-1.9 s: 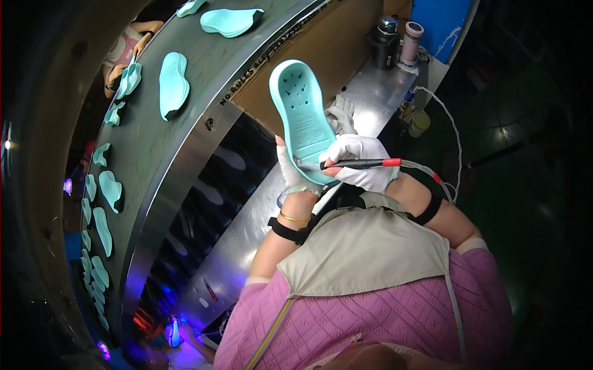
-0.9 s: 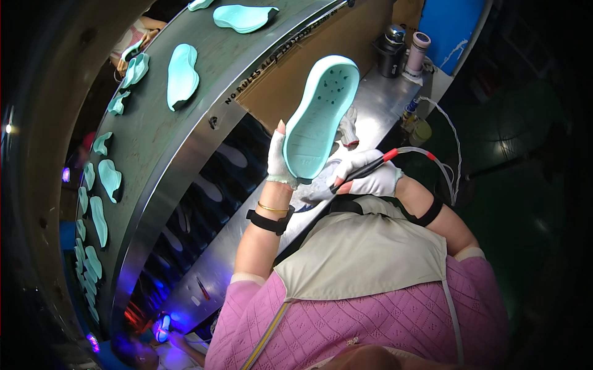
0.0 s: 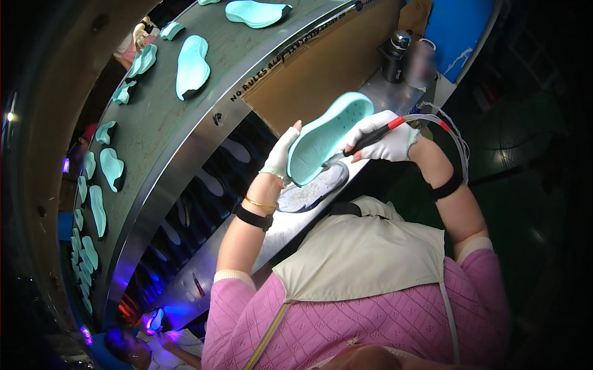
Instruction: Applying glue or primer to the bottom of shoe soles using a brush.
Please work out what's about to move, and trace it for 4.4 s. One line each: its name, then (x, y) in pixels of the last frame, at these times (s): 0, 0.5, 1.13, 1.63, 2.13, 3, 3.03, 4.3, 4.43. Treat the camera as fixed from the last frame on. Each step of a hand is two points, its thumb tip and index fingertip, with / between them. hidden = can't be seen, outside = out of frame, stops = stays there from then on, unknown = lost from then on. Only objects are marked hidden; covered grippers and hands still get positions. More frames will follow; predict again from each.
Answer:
turquoise shoe sole: (327, 137) (307, 126) (303, 140) (286, 135) (227, 125) (157, 114) stops
turquoise shoe sole: (111, 168) (111, 168) (111, 168) (111, 168) (111, 168) (112, 169) (114, 172) (300, 183) (295, 185)
black and red glue brush: (367, 141) (350, 138) (347, 98) (346, 148) (351, 149) (340, 149) (340, 149) (323, 169) (332, 172)
left hand: (297, 122)/(318, 126) (281, 139)/(305, 126) (274, 148)/(309, 133) (259, 154)/(283, 136) (194, 147)/(229, 113) (131, 188)/(125, 184) (130, 188)/(125, 186) (255, 157)/(288, 132) (250, 158)/(290, 134)
right hand: (354, 160)/(349, 150) (327, 141)/(326, 142) (328, 101)/(331, 94) (331, 151)/(327, 147) (332, 160)/(330, 157) (328, 158)/(325, 151) (327, 157)/(324, 149) (308, 169)/(306, 159) (313, 181)/(308, 172)

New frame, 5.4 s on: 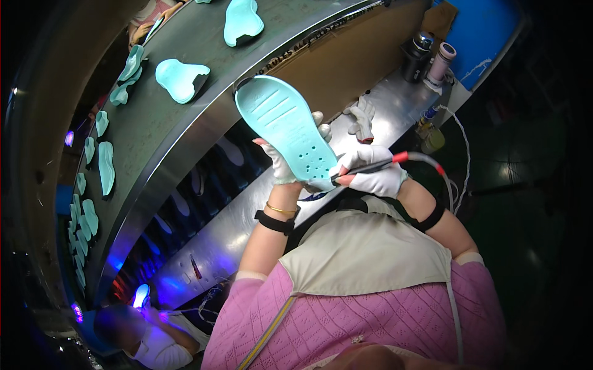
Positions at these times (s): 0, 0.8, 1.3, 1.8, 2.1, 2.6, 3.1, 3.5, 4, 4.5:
turquoise shoe sole: (288, 129) (315, 139) (293, 146) (333, 157) (321, 145) (328, 129) (315, 114) (314, 118) (336, 150) (318, 133)
black and red glue brush: (361, 169) (366, 160) (382, 138) (367, 145) (359, 169) (376, 148) (356, 188) (361, 189) (353, 171) (358, 152)
left hand: (248, 144)/(305, 110) (297, 110)/(327, 119) (254, 123)/(296, 115) (302, 144)/(332, 133) (293, 135)/(319, 117) (285, 137)/(325, 120) (274, 129)/(318, 107) (273, 116)/(317, 108) (308, 126)/(322, 126) (283, 122)/(320, 123)
right hand: (343, 182)/(342, 173) (353, 177)/(351, 174) (364, 146)/(366, 137) (342, 146)/(344, 139) (341, 170)/(341, 162) (356, 149)/(357, 143) (336, 192)/(338, 183) (336, 199)/(337, 189) (340, 191)/(333, 180) (339, 166)/(337, 158)

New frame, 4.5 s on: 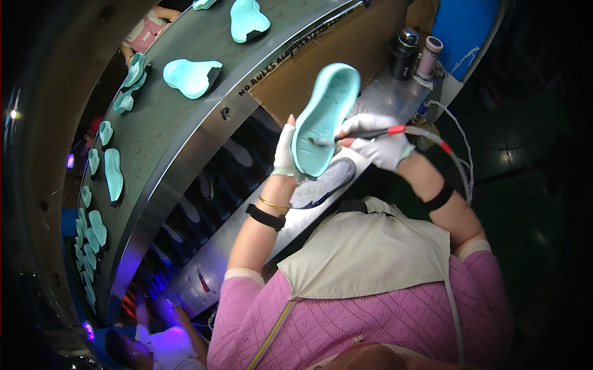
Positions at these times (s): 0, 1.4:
turquoise shoe sole: (323, 120) (299, 123)
black and red glue brush: (361, 135) (357, 105)
left hand: (289, 117)/(322, 116) (265, 138)/(301, 122)
right hand: (345, 149)/(342, 142) (336, 113)/(335, 106)

